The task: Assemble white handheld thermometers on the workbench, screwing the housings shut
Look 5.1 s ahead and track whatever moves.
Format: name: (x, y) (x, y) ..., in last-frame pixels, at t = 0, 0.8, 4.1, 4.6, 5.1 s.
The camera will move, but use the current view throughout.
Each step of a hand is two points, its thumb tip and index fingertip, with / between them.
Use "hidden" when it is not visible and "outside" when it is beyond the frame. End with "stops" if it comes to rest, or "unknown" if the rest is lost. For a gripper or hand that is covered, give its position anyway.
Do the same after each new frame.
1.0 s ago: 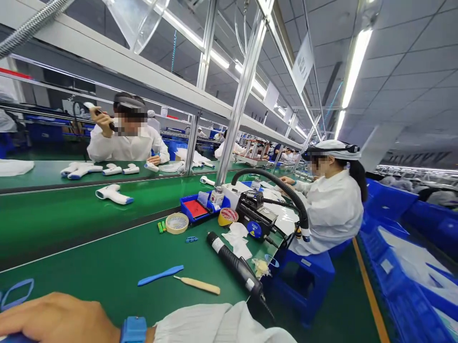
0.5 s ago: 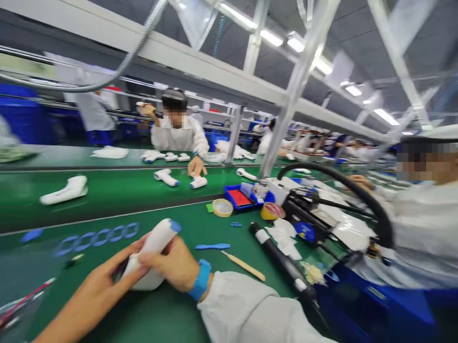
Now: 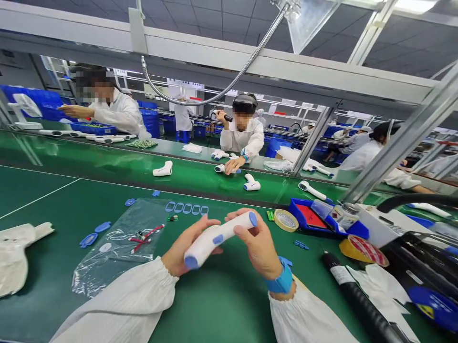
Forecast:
white and blue handheld thermometer: (218, 238) (195, 266) (215, 258) stops
black electric screwdriver: (358, 297) (358, 297) hidden (281, 215) (256, 210)
left hand: (209, 215)/(220, 223) (201, 206)/(200, 232) (253, 288)/(246, 256) (245, 290)/(241, 268) (246, 290)/(242, 267)
right hand: (232, 224)/(238, 214) (185, 302)/(189, 284) unknown

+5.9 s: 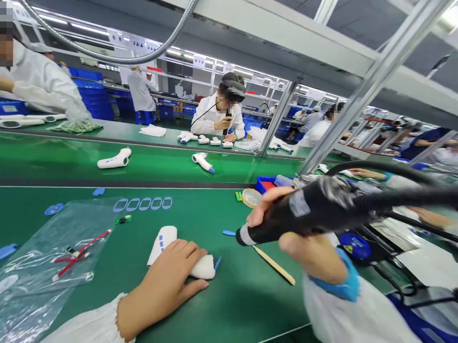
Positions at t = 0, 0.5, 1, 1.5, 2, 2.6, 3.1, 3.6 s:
white and blue handheld thermometer: (179, 255) (172, 232) (164, 257) (156, 271) (160, 277) (155, 275) (163, 295) (149, 267)
black electric screwdriver: (297, 213) (315, 266) (311, 266) (305, 265) (292, 264) stops
pair of green batteries: (239, 196) (239, 196) (232, 203) (224, 210) (189, 209) (187, 239) (174, 237) hidden
left hand: (209, 279)/(210, 258) (189, 225)/(184, 209) (157, 198)/(165, 214) (142, 195)/(156, 218) (153, 200)/(164, 222) (157, 206)/(171, 221) (172, 217)/(185, 235) (146, 209)/(167, 226)
right hand: (278, 236)/(261, 202) (317, 248)/(297, 246) (230, 195)/(231, 191) (216, 204)/(216, 201) (180, 198)/(184, 193) (157, 212)/(165, 196) (164, 203)/(169, 202) (146, 209)/(146, 204)

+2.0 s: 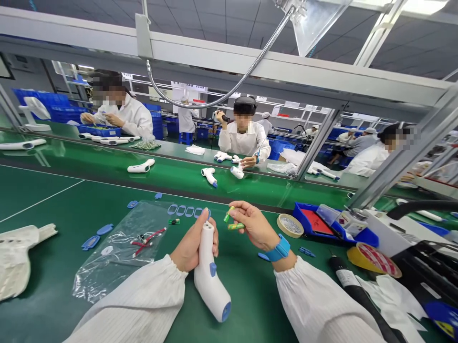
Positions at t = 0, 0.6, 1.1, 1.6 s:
white and blue handheld thermometer: (210, 274) (209, 270) (216, 289) (209, 260)
pair of green batteries: (233, 221) (236, 246) (230, 240) hidden
left hand: (208, 207)/(213, 227) (214, 212)/(220, 228) (225, 223)/(231, 243) (209, 213)/(219, 231)
right hand: (228, 209)/(229, 206) (216, 217)/(219, 205) (225, 210)/(227, 210) (212, 213)/(205, 209)

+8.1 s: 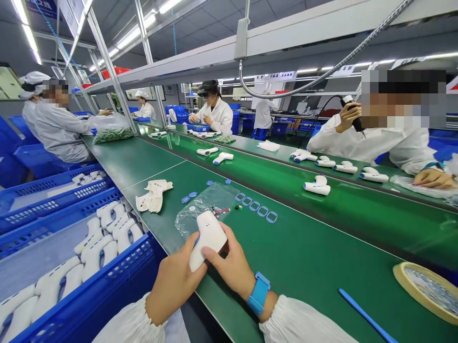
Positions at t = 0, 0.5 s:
right hand: (205, 248)/(213, 222) (210, 240)/(214, 223)

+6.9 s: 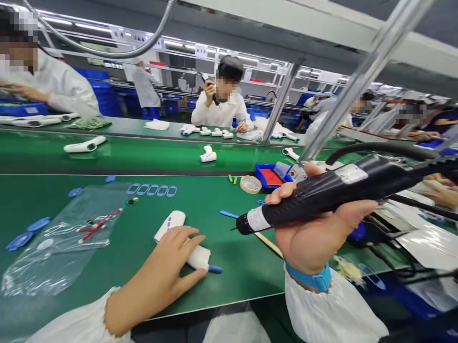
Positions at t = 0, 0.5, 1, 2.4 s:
black electric screwdriver: (322, 194) (225, 197) (211, 201) (308, 238)
left hand: (202, 268)/(207, 242) (207, 272)/(209, 248) (208, 274)/(207, 248) (215, 259)/(213, 241)
right hand: (376, 194)/(308, 166) (265, 195)/(224, 182) (249, 202)/(211, 192) (326, 237)/(301, 238)

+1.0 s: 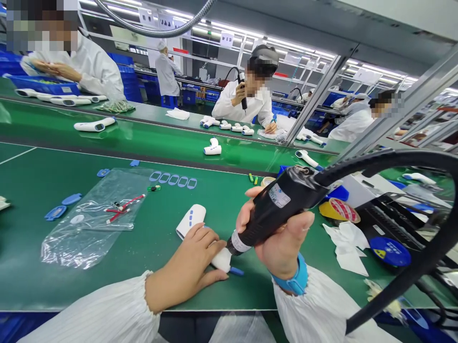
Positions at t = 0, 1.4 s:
black electric screwdriver: (273, 210) (345, 258)
left hand: (229, 276)/(227, 249) (236, 262)/(234, 242)
right hand: (312, 216)/(251, 194) (364, 260)/(332, 255)

